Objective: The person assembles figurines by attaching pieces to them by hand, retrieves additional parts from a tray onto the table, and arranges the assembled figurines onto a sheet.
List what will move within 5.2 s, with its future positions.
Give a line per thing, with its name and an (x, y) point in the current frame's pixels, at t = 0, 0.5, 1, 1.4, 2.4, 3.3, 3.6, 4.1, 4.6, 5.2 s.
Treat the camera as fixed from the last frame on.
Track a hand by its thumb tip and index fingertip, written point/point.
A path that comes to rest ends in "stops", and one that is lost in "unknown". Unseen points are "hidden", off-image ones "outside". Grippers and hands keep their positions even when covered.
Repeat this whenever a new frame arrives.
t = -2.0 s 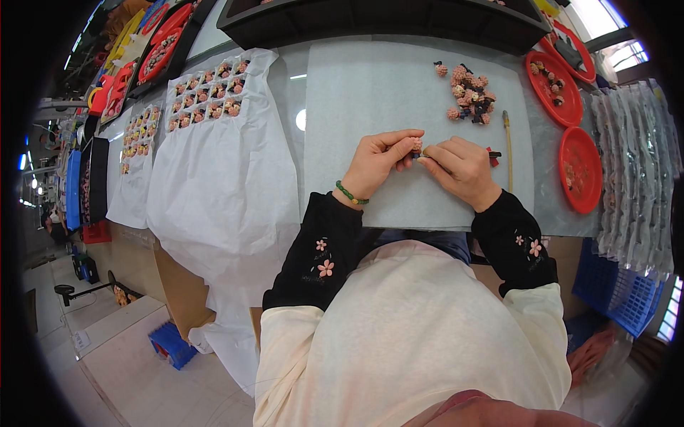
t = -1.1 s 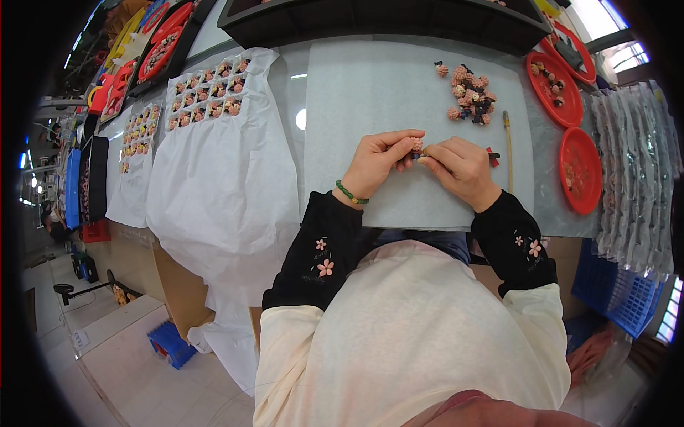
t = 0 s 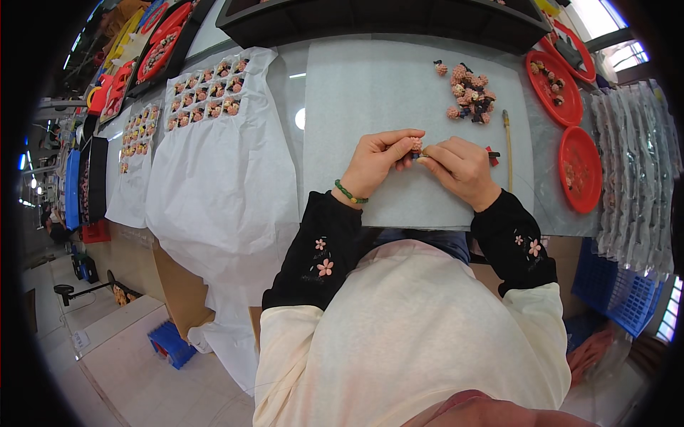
black craft knife: (493, 155) (493, 155) (494, 154) (494, 153) (555, 185) (544, 160) stops
small red sanding block: (493, 161) (493, 161) (493, 161) (493, 161) (493, 161) (425, 140) (423, 136) (430, 141) (422, 138) (422, 135)

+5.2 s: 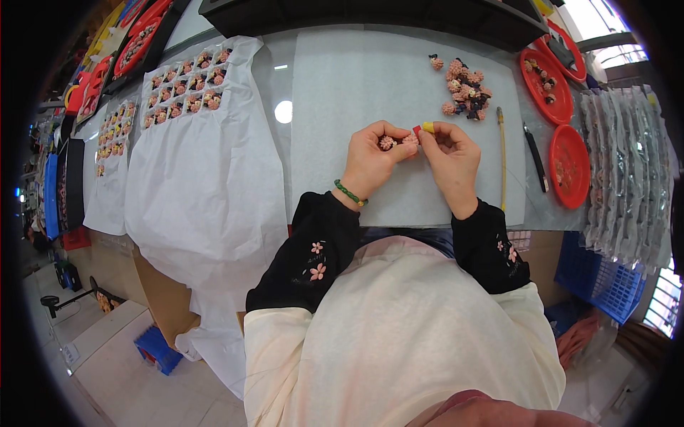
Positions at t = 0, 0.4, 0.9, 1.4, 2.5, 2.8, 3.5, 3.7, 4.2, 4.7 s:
small red sanding block: (418, 132) (417, 134) (462, 143) (459, 139) hidden hidden hidden hidden (465, 144) (465, 144)
pink figurine with blue base: (410, 141) (409, 140) (409, 136) (410, 139) (400, 128) (403, 131) (409, 136) (405, 128) (534, 68) hidden
left hand: (411, 145)/(408, 137) (409, 143)/(407, 134) (406, 139)/(408, 127) (404, 141)/(409, 125) (398, 138)/(395, 112) (405, 148)/(403, 119) (400, 133)/(405, 119) (400, 131)/(405, 114) (389, 134)/(391, 118) (381, 140)/(382, 123)
right hand: (421, 136)/(425, 127) (421, 138)/(424, 131) (469, 142)/(474, 137) (464, 146)/(465, 140) (445, 130)/(440, 113) (420, 142)/(417, 129) (417, 149)/(421, 125) (422, 144)/(427, 115) (539, 65)/(536, 57) outside/(532, 2)

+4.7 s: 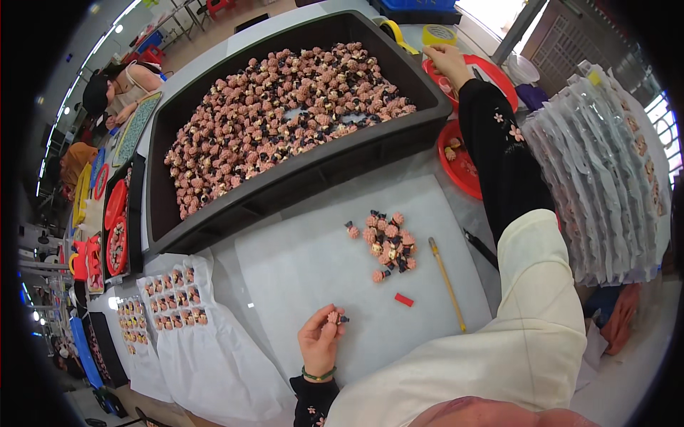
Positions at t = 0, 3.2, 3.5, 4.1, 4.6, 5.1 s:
pink and yellow figurine: hidden (338, 322) (337, 325) (206, 342) (147, 348) (131, 348)
left hand: (332, 323)/(330, 305) (345, 317)/(339, 302) (345, 314)/(340, 300) (197, 323)/(194, 302) (128, 360)/(125, 360) (133, 347)/(133, 349)
right hand: (424, 48)/(428, 51) (355, 299)/(351, 291) (353, 317)/(345, 313) (358, 312)/(348, 294) (357, 324)/(347, 318) (366, 323)/(353, 316)

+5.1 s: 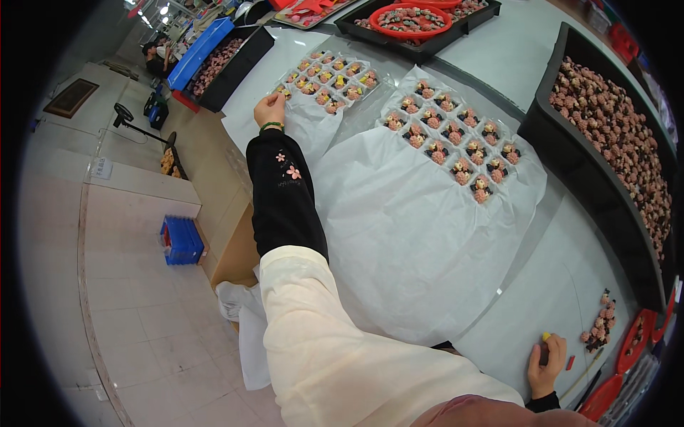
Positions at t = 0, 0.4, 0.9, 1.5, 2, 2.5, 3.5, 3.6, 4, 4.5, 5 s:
pink and black figurine: hidden hidden hidden (520, 357) (537, 359) (540, 355) (359, 128) (359, 127) hidden hidden hidden
pink and black figurine: (606, 296) (606, 296) (606, 296) (575, 322) (544, 363) (538, 367) hidden hidden hidden hidden hidden
pink and black figurine: hidden hidden hidden hidden hidden hidden hidden hidden (587, 336) (565, 343) (542, 349)
left hand: (281, 94)/(276, 96) (288, 95)/(282, 97) (281, 68)/(283, 51) (538, 344)/(545, 336) (542, 368)/(554, 355) (539, 361)/(551, 343) (373, 131)/(364, 121) (372, 129)/(362, 121) (377, 129)/(361, 115) (535, 279)/(556, 257) (546, 363)/(553, 355)
right hand: (540, 348)/(547, 338) (537, 351)/(545, 341) (553, 339)/(564, 331) (583, 323)/(587, 311) (541, 374)/(565, 363) (544, 370)/(550, 364) (540, 346)/(539, 340) (539, 347)/(539, 340) (532, 346)/(538, 338) (584, 339)/(591, 331) (553, 367)/(564, 346)

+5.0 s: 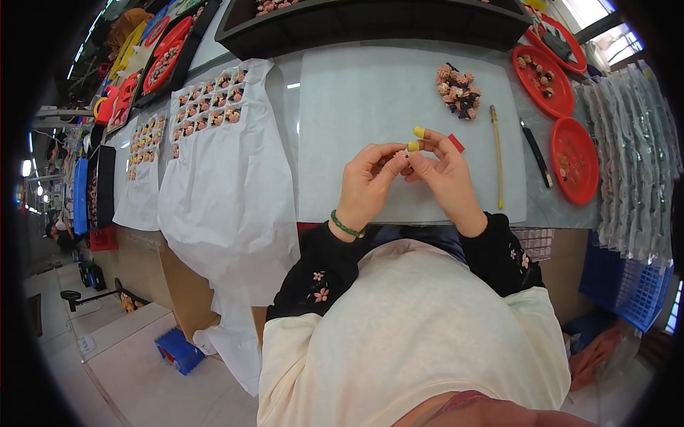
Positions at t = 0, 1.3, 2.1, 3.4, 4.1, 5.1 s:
pink and black figurine: (405, 160) (387, 169) (376, 160) hidden hidden hidden
pink and black figurine: hidden (445, 101) (395, 157) (168, 147) hidden (187, 147)
left hand: (402, 161)/(406, 151) (389, 148)/(398, 145) (390, 163)/(395, 144) (178, 145)/(169, 136) (203, 132)/(181, 124) (385, 147)/(387, 141)
right hand: (413, 157)/(415, 134) (456, 103)/(455, 90) (409, 166)/(411, 139) (388, 154)/(388, 149) (425, 118)/(429, 103) (410, 137)/(405, 119)

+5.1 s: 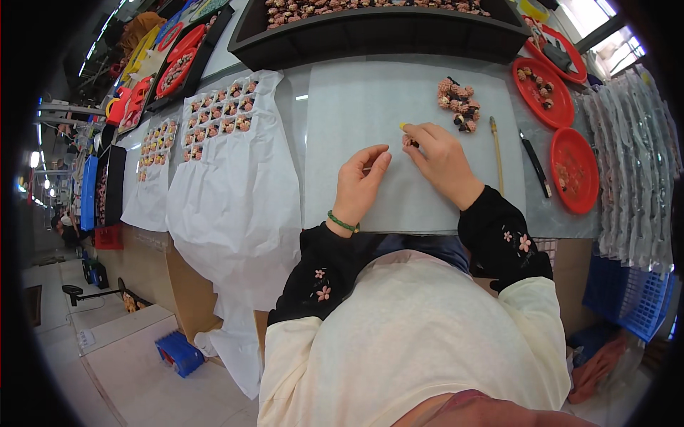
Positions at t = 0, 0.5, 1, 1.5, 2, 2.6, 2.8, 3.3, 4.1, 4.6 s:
pink and black figurine: (410, 141) (401, 161) (397, 164) (399, 168) (395, 166) (377, 174) (391, 179) (381, 173) hidden hidden
pink and black figurine: hidden hidden hidden hidden hidden (447, 119) (401, 159) (404, 170) (376, 177) (204, 148)
left hand: (387, 156)/(390, 151) (391, 164)/(397, 149) (387, 162)/(394, 149) (392, 164)/(397, 154) (386, 165)/(392, 153) (365, 151)/(383, 150) (389, 147)/(409, 157) (392, 176)/(397, 160) (380, 183)/(376, 153) (214, 148)/(202, 141)
right hand: (411, 148)/(407, 130) (409, 171)/(416, 140) (405, 176)/(409, 126) (222, 237)/(176, 157) (357, 274)/(324, 249) (446, 126)/(449, 116) (414, 170)/(414, 163) (410, 180)/(417, 153) (390, 163)/(383, 160) (389, 166)/(386, 171)

